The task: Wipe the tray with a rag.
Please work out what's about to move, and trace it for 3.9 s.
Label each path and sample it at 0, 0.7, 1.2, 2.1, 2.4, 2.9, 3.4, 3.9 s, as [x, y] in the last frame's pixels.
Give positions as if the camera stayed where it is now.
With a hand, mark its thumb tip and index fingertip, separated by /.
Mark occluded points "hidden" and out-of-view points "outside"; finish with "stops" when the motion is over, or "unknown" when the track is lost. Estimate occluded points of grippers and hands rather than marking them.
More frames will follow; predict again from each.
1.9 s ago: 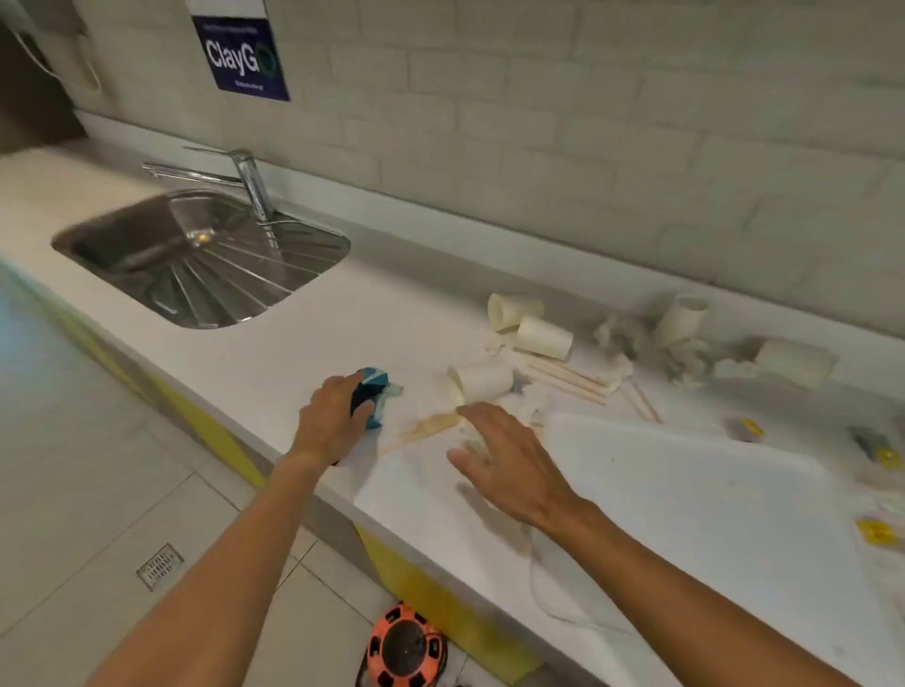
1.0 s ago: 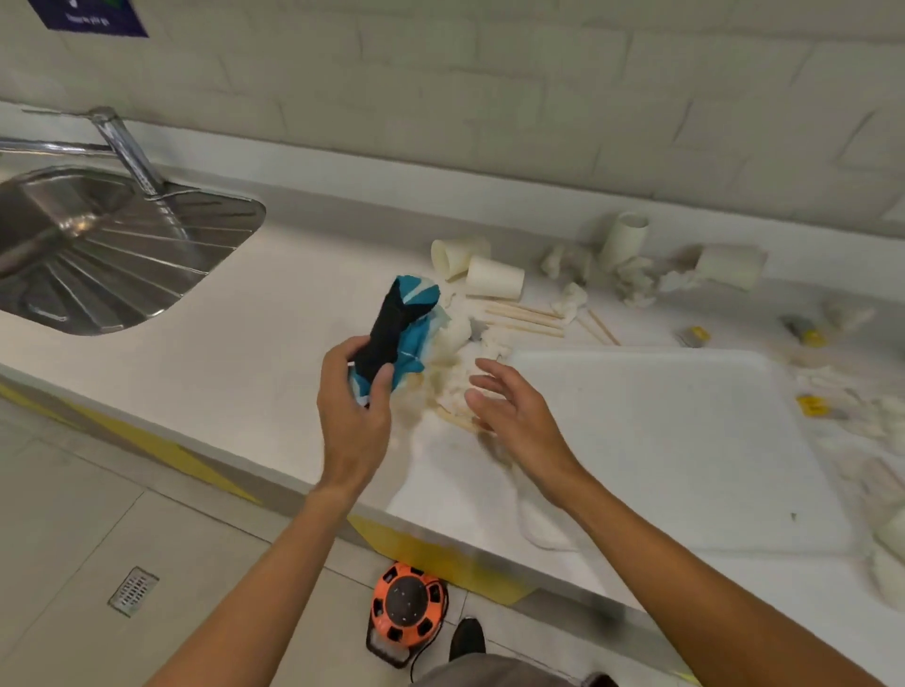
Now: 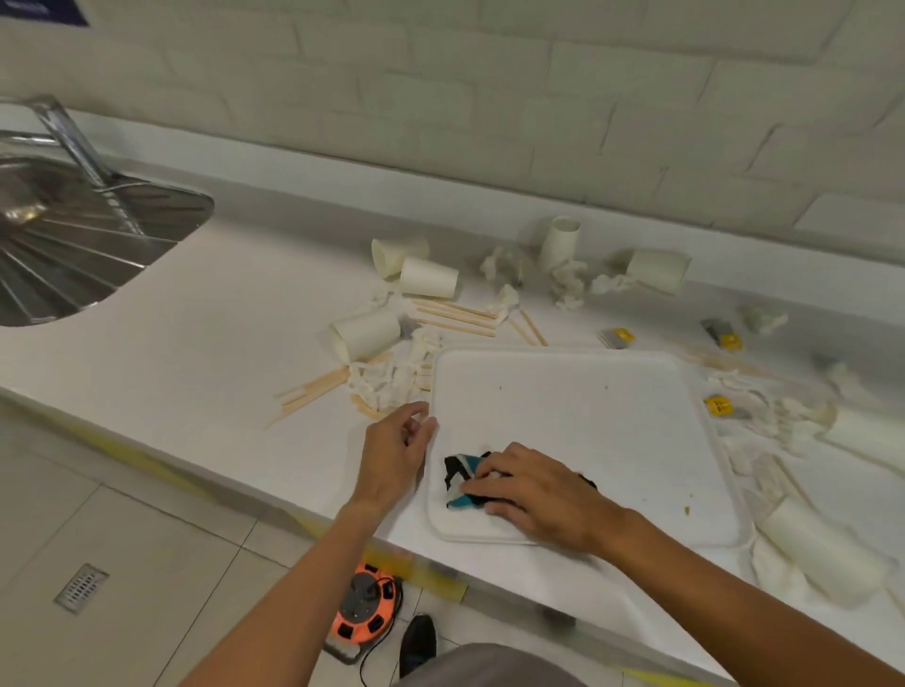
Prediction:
blue, black and white rag: [481, 479] [456, 493] [512, 503] [457, 472] [464, 469] [470, 454] [472, 398] [454, 385]
left hand: [432, 419]/[429, 404] [430, 418]/[427, 403] [430, 418]/[427, 402] [429, 417]/[429, 402] [429, 416]/[431, 401] [429, 418]/[432, 395] [433, 419]/[431, 389] [434, 420]/[431, 385]
right hand: [484, 497]/[460, 480] [473, 504]/[446, 493] [524, 509]/[497, 502] [471, 480]/[449, 467] [477, 482]/[456, 465] [482, 462]/[465, 449] [475, 409]/[468, 398] [459, 396]/[451, 385]

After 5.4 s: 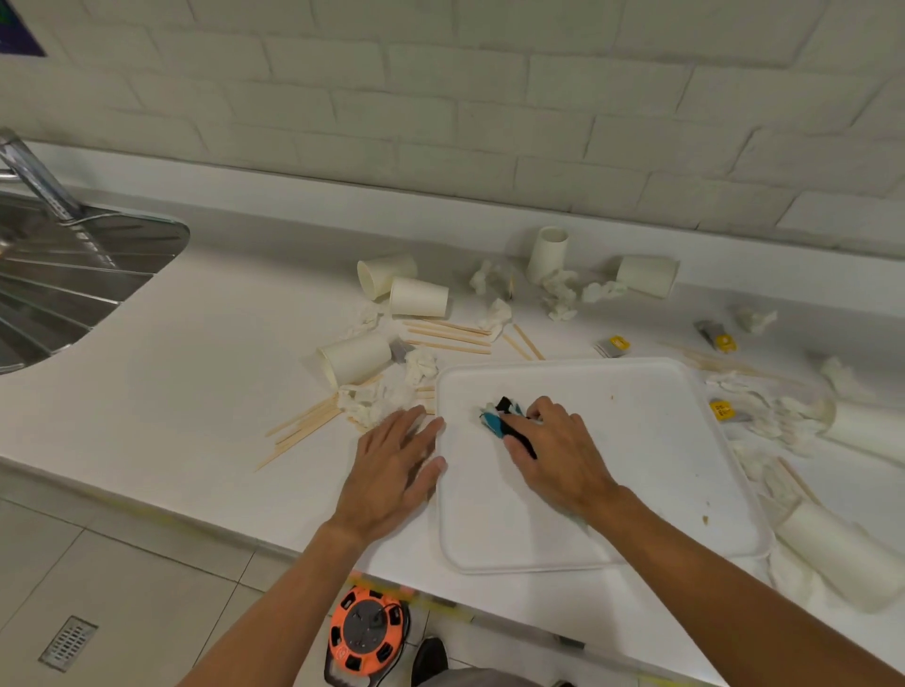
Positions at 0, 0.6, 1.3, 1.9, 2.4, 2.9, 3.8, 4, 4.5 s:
blue, black and white rag: [506, 422] [468, 408] [542, 393] [518, 405] [556, 479] [537, 424] [588, 516] [567, 467] [579, 459]
left hand: [438, 457]/[438, 418] [441, 462]/[438, 412] [441, 462]/[438, 413] [442, 462]/[439, 414] [461, 434]/[459, 401] [523, 442]/[535, 391] [593, 530]/[608, 518] [569, 466]/[571, 451] [581, 469]/[590, 451]
right hand: [509, 434]/[500, 416] [476, 420]/[470, 405] [547, 410]/[551, 396] [516, 424]/[524, 404] [552, 431]/[562, 420] [666, 442]/[662, 423] [681, 562]/[738, 457] stops

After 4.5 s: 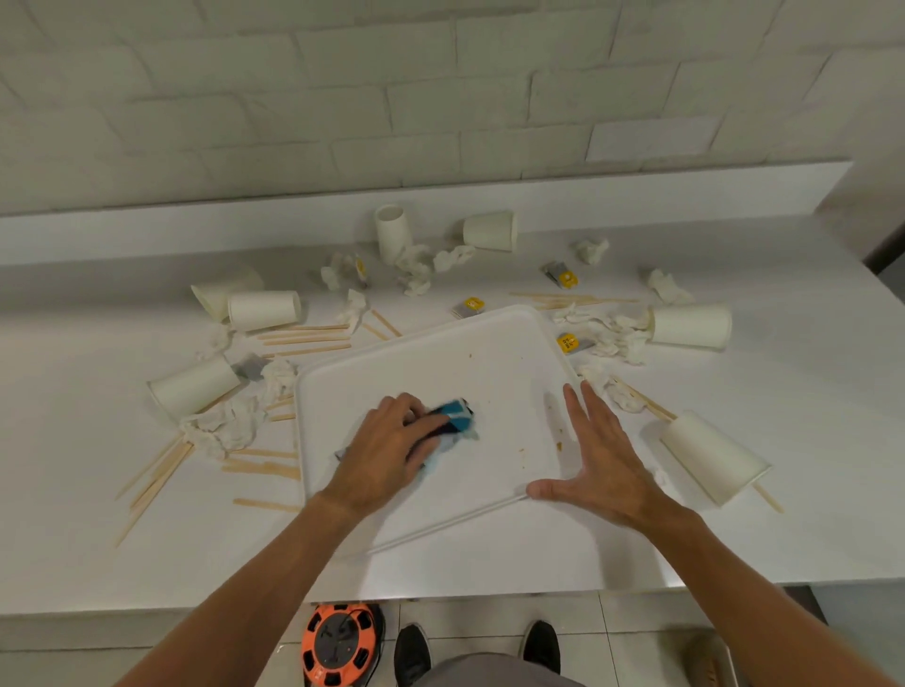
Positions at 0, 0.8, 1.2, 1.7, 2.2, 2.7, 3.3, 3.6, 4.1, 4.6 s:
blue, black and white rag: [436, 426] [451, 394] [466, 360] [474, 371] [483, 422] [501, 429] [513, 447] [488, 379] [493, 363] [511, 369]
left hand: [437, 436]/[447, 415] [443, 406]/[460, 388] [456, 369]/[473, 354] [456, 372]/[483, 360] [477, 431]/[502, 417] [492, 438]/[516, 422] [505, 457]/[529, 438] [486, 392]/[494, 368] [490, 372]/[503, 352] [506, 374]/[527, 358]
right hand: [527, 491]/[570, 381] [526, 490]/[565, 378] [524, 488]/[563, 377] [525, 487]/[563, 378] [525, 486]/[567, 377] [524, 485]/[569, 376] [525, 483]/[581, 372] [526, 481]/[585, 371] [524, 472]/[589, 380] [522, 472]/[586, 381]

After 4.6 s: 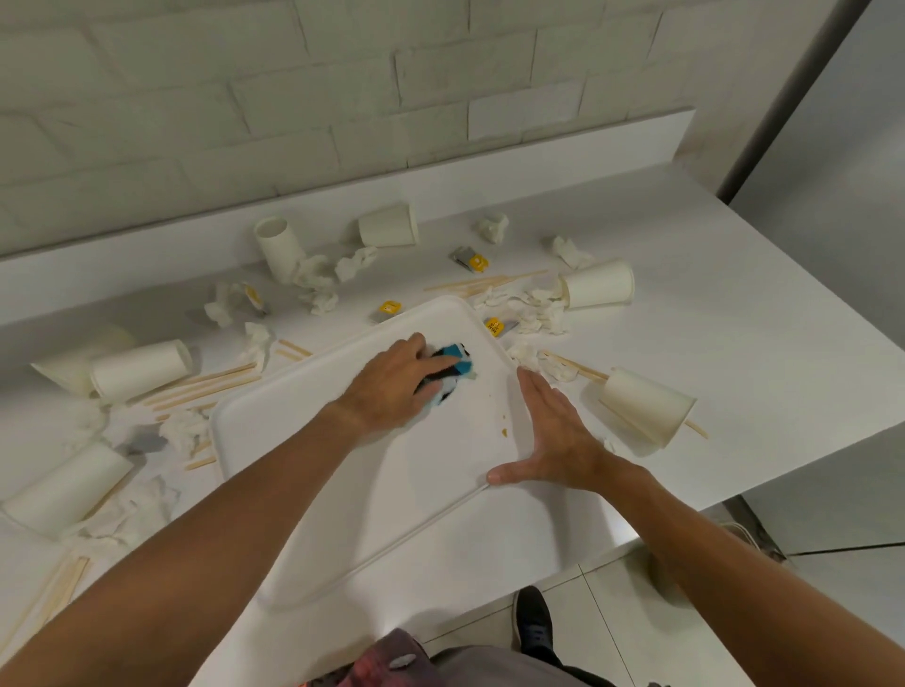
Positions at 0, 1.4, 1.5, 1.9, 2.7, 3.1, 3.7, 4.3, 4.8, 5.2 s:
blue, black and white rag: [445, 370] [470, 444] [465, 417] [461, 404] [473, 415] [482, 422] [429, 376] [426, 328] [446, 318] [480, 374]
left hand: [441, 376]/[458, 354] [470, 446]/[481, 418] [465, 423]/[465, 394] [463, 407]/[456, 379] [473, 422]/[479, 393] [478, 429]/[494, 401] [430, 385]/[428, 362] [424, 336]/[421, 318] [443, 322]/[439, 308] [474, 381]/[494, 360]
right hand: [482, 473]/[520, 364] [486, 474]/[522, 367] [488, 472]/[522, 368] [506, 460]/[521, 373] [539, 414]/[523, 376] [541, 407]/[522, 374] stops

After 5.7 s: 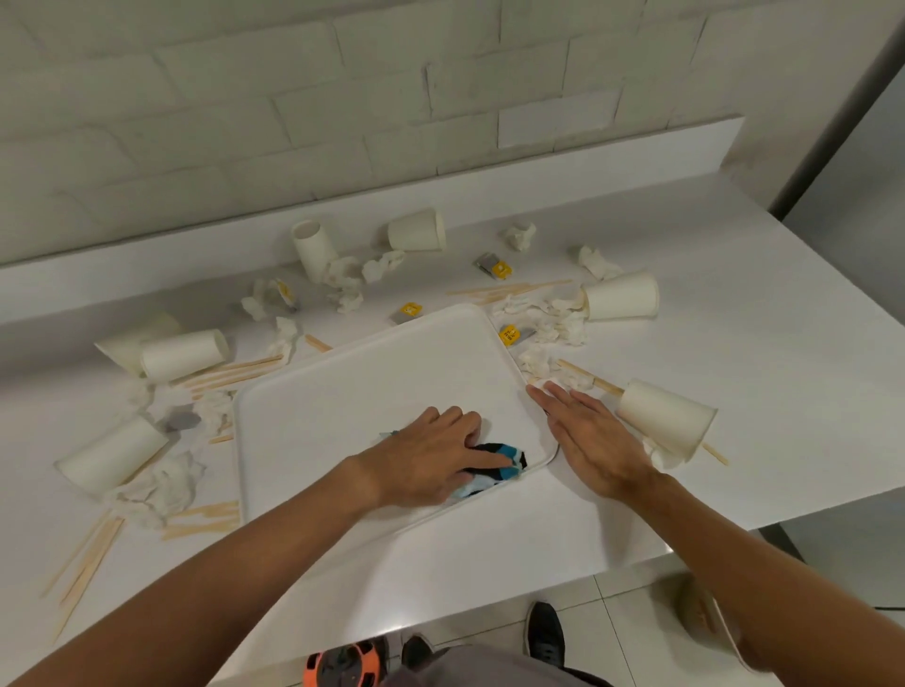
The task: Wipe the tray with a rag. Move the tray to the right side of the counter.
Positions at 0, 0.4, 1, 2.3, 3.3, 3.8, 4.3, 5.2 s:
blue, black and white rag: [489, 465] [521, 449] [456, 338] [308, 433] outside outside stops
white plastic tray: [390, 429] [390, 429] [390, 429] [390, 429] [390, 429] [390, 429] [390, 429] [385, 401]
left hand: [478, 463]/[515, 446] [508, 444]/[541, 428] [453, 342]/[451, 322] [305, 432]/[279, 406] outside outside [290, 383]/[300, 358] [284, 335]/[289, 345]
right hand: [556, 416]/[532, 385] [556, 417]/[533, 385] [556, 416]/[532, 385] [484, 416]/[474, 392] [128, 677]/[90, 637] [112, 649]/[100, 608] [409, 470]/[424, 471] [467, 425]/[474, 429]

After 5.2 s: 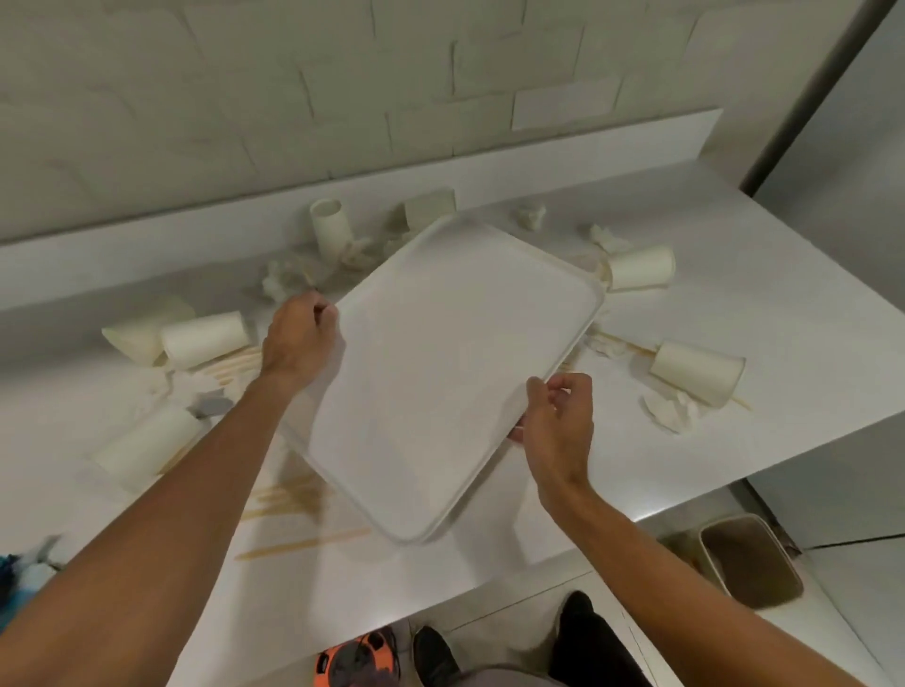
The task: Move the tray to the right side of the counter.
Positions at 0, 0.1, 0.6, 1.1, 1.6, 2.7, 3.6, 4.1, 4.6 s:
white plastic tray: [441, 368] [453, 351] [596, 262] [758, 221] [753, 244] [722, 232] [728, 230] [740, 226] [740, 226]
left hand: [328, 309]/[331, 320] [337, 306]/[340, 318] [476, 244]/[488, 256] [673, 219]/[673, 231] [683, 260]/[670, 239] [659, 249]/[633, 227] [670, 239]/[640, 220] [697, 217]/[679, 193] [607, 251]/[585, 224]
right hand: [536, 381]/[543, 385] [554, 352]/[562, 351] [696, 234]/[668, 221] [828, 202]/[800, 208] [819, 222]/[793, 219] [787, 198]/[773, 192] [779, 200]/[774, 190] [751, 192]/[745, 168] [680, 213]/[668, 185]

